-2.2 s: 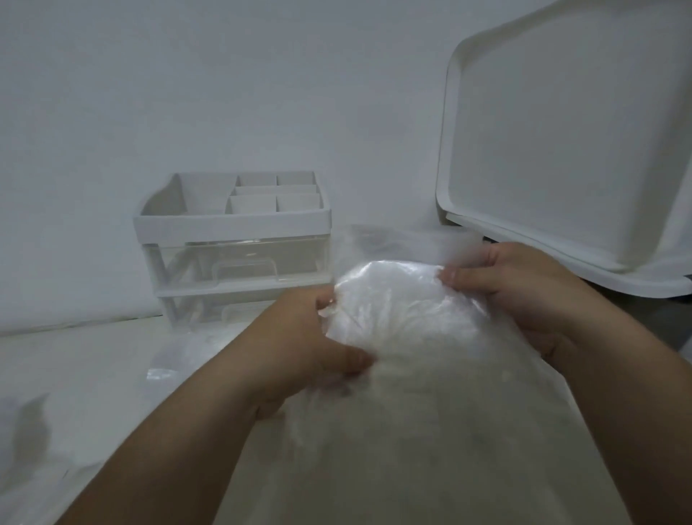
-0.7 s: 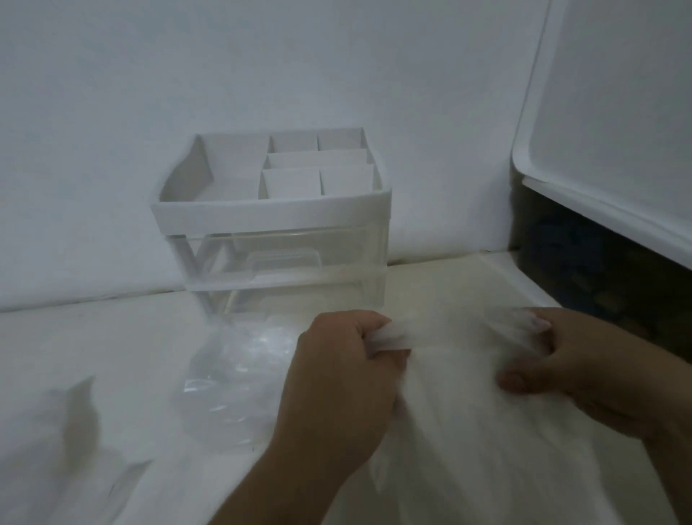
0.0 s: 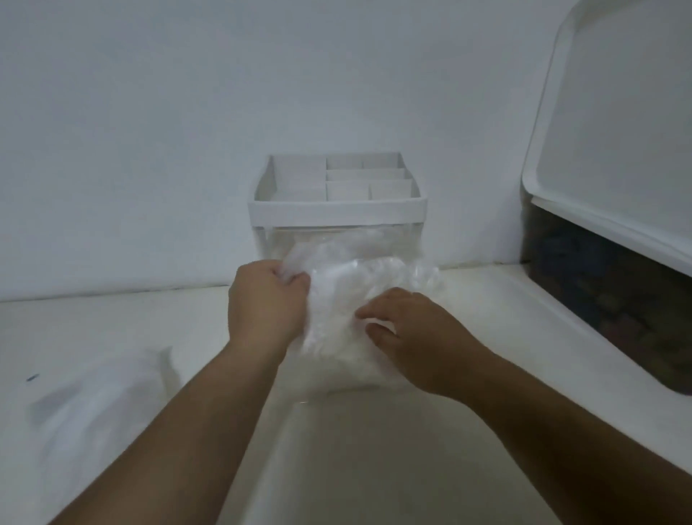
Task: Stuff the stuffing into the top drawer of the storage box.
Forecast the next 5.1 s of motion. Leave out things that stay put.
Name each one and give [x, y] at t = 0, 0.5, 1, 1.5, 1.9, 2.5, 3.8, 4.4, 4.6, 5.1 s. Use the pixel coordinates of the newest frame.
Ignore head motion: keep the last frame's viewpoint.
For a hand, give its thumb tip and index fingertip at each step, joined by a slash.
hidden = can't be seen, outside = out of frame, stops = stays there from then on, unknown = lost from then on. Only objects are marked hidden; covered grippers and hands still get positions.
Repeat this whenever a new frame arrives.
bunch of thin clear plastic gloves: [346, 298] [330, 324] [347, 334] [344, 342] [343, 344] [356, 338] [352, 341] [343, 337] [339, 326] [339, 326]
clear plastic drawer: [341, 373] [341, 373] [341, 373] [341, 373] [341, 373] [341, 373] [339, 371] [341, 361] [341, 352] [355, 341]
left hand: [302, 274]/[302, 291] [279, 273]/[273, 260] [319, 350]/[352, 324] [318, 361]/[346, 325] [330, 344]/[359, 319] [342, 362]/[350, 304] [327, 337]/[341, 313] [294, 331]/[315, 325] [300, 317]/[314, 306] [334, 342]/[350, 322]
right hand: [366, 316]/[349, 305] [364, 342]/[331, 330] [362, 353]/[340, 342] [353, 354]/[337, 320] [342, 359]/[340, 339] [384, 340]/[385, 340] [402, 367]/[380, 351] [392, 358]/[408, 370] [384, 350]/[397, 363] [388, 343]/[373, 316]

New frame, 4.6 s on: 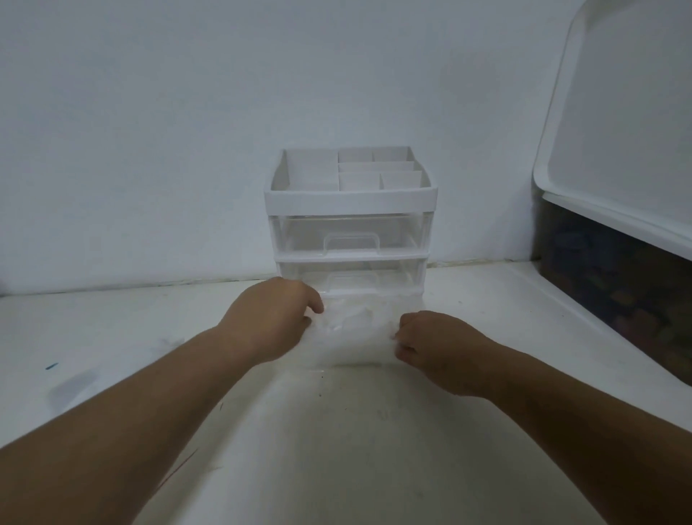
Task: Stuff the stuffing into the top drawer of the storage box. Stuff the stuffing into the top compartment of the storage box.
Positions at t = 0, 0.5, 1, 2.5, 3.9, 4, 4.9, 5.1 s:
bunch of thin clear plastic gloves: [348, 323] [348, 323] [372, 309] hidden hidden hidden hidden hidden
clear plastic drawer: [351, 344] [366, 333] [370, 323] [351, 311] [351, 306] stops
clear zip bag of gloves: [97, 373] [97, 373] [97, 373] [97, 373] [97, 373] [97, 373] [97, 373] [54, 519]
left hand: [310, 310]/[324, 299] [344, 336]/[359, 316] [348, 323]/[362, 301] [320, 320]/[332, 311] [280, 335]/[296, 329] [277, 332]/[291, 330] [231, 341]/[221, 307] [163, 423]/[174, 340]
right hand: [394, 343]/[407, 356] [398, 336]/[382, 310] [403, 321]/[384, 313] [370, 322]/[352, 305] [404, 318]/[386, 301] [404, 316]/[386, 299] [328, 378]/[312, 362] [270, 419]/[253, 414]

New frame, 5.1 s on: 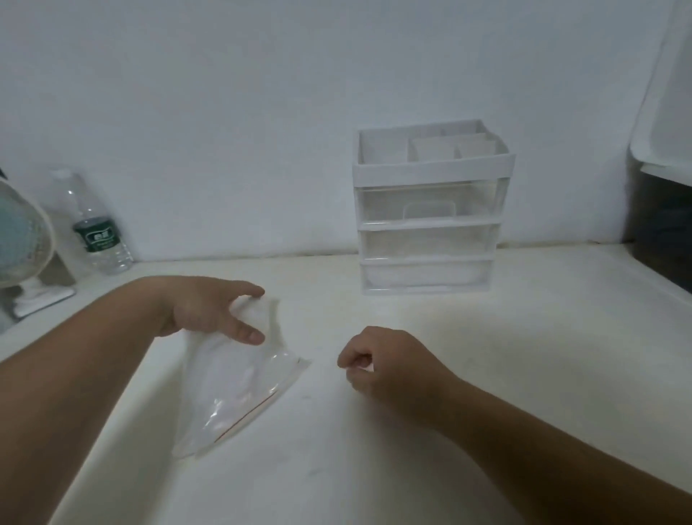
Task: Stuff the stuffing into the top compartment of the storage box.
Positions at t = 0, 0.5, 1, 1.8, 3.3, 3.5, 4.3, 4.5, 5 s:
clear zip bag of gloves: [229, 379] [368, 333] [429, 332] [423, 327] [364, 311] stops
crumpled wad of translucent plastic gloves: hidden hidden hidden hidden [533, 308] [541, 320] [539, 337] [544, 344] [557, 351]
left hand: [275, 347]/[269, 295] [340, 290]/[331, 272] [396, 290]/[398, 280] [401, 292]/[385, 295] [510, 303]/[515, 286] [510, 306]/[525, 296] [547, 387]/[546, 345] [542, 391]/[541, 346] [546, 326]/[532, 331]
right hand: [351, 364]/[335, 360] [433, 358]/[416, 347] [437, 354]/[429, 337] [416, 347]/[425, 338] [608, 287]/[551, 295] [567, 312]/[526, 315] [572, 346]/[556, 333] [583, 336]/[552, 323] [556, 353]/[542, 325]

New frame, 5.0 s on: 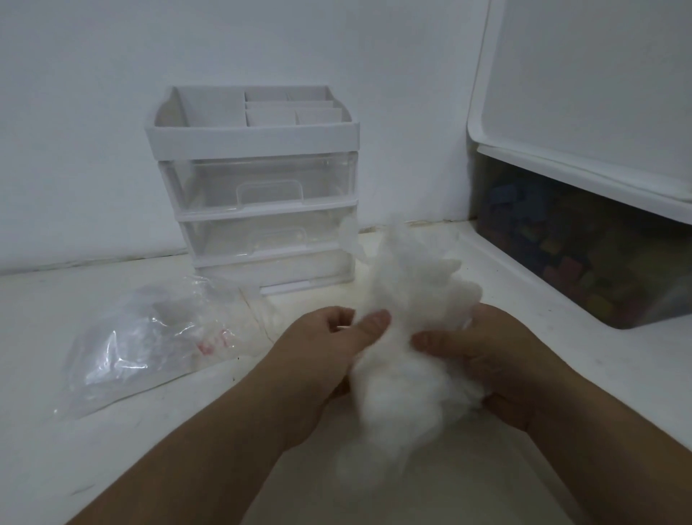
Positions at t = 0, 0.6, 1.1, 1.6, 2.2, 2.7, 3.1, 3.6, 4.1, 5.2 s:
crumpled wad of translucent plastic gloves: [411, 346] [405, 343] [393, 326] [395, 321] [409, 328] [419, 344] [418, 319] [437, 315] [446, 326] [435, 346]
left hand: [396, 322]/[388, 326] [358, 295]/[365, 317] [348, 272]/[393, 301] [398, 307]/[404, 315] [355, 323]/[365, 315] [356, 320]/[355, 287] [350, 305]/[360, 278] [378, 353]/[382, 354] [416, 341]/[441, 307] [410, 326]/[408, 326]
right hand: [409, 350]/[399, 316] [425, 341]/[415, 333] [426, 297]/[415, 255] [397, 331]/[416, 248] [443, 328]/[460, 276] [453, 298]/[448, 276] [395, 351]/[398, 321] [492, 305]/[495, 301] [436, 332]/[463, 282] [490, 305]/[483, 286]

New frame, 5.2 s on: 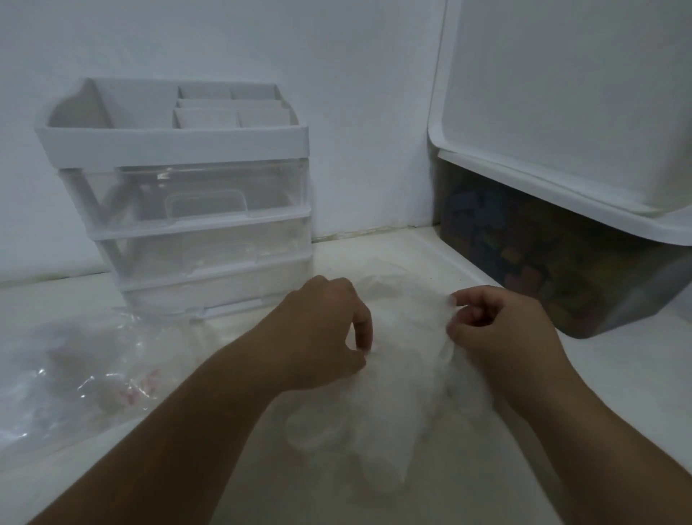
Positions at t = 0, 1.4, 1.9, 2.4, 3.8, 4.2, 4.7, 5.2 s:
crumpled wad of translucent plastic gloves: [395, 373] [372, 382] stops
single clear plastic glove: hidden [397, 274] [387, 271] [387, 273] [431, 229] [441, 200] [454, 201] [438, 207]
left hand: [369, 350]/[367, 350] [334, 265]/[333, 179] [358, 238]/[353, 233] [329, 214]/[353, 233] [358, 267]/[353, 273] [261, 180]/[285, 220] [384, 330]/[372, 267] [373, 238]/[387, 227]
right hand: [453, 322]/[445, 301] [406, 238]/[402, 225] [420, 241]/[410, 218] [423, 224]/[410, 221] [454, 190]/[454, 210] [490, 175]/[487, 176] [501, 162]/[485, 165] [490, 157]/[474, 154]

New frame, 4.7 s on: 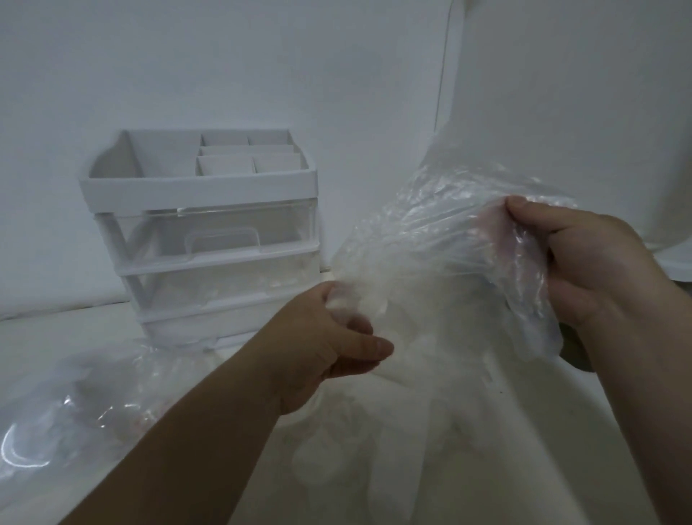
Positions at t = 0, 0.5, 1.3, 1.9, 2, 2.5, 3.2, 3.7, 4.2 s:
crumpled wad of translucent plastic gloves: [395, 417] [395, 417] [395, 417] [395, 417] [395, 417] [395, 417] [424, 365] [402, 374] [381, 355]
single clear plastic glove: [454, 238] [437, 247] [397, 300] [381, 306] [346, 308] [280, 340] [346, 426] [375, 383] [379, 357]
left hand: [389, 363]/[378, 300] [374, 281]/[390, 265] [386, 253]/[356, 259] [343, 264]/[368, 294] [305, 241]/[327, 271] [272, 258]/[270, 287] [378, 346]/[386, 364] [355, 300]/[365, 304] [358, 277]/[376, 287]
right hand: [498, 202]/[483, 204] [485, 201]/[470, 198] [426, 252]/[401, 265] [425, 248]/[404, 267] [435, 227]/[426, 250] [414, 328]/[457, 338] [435, 298]/[430, 300] [428, 286]/[421, 284] [425, 271]/[416, 274]

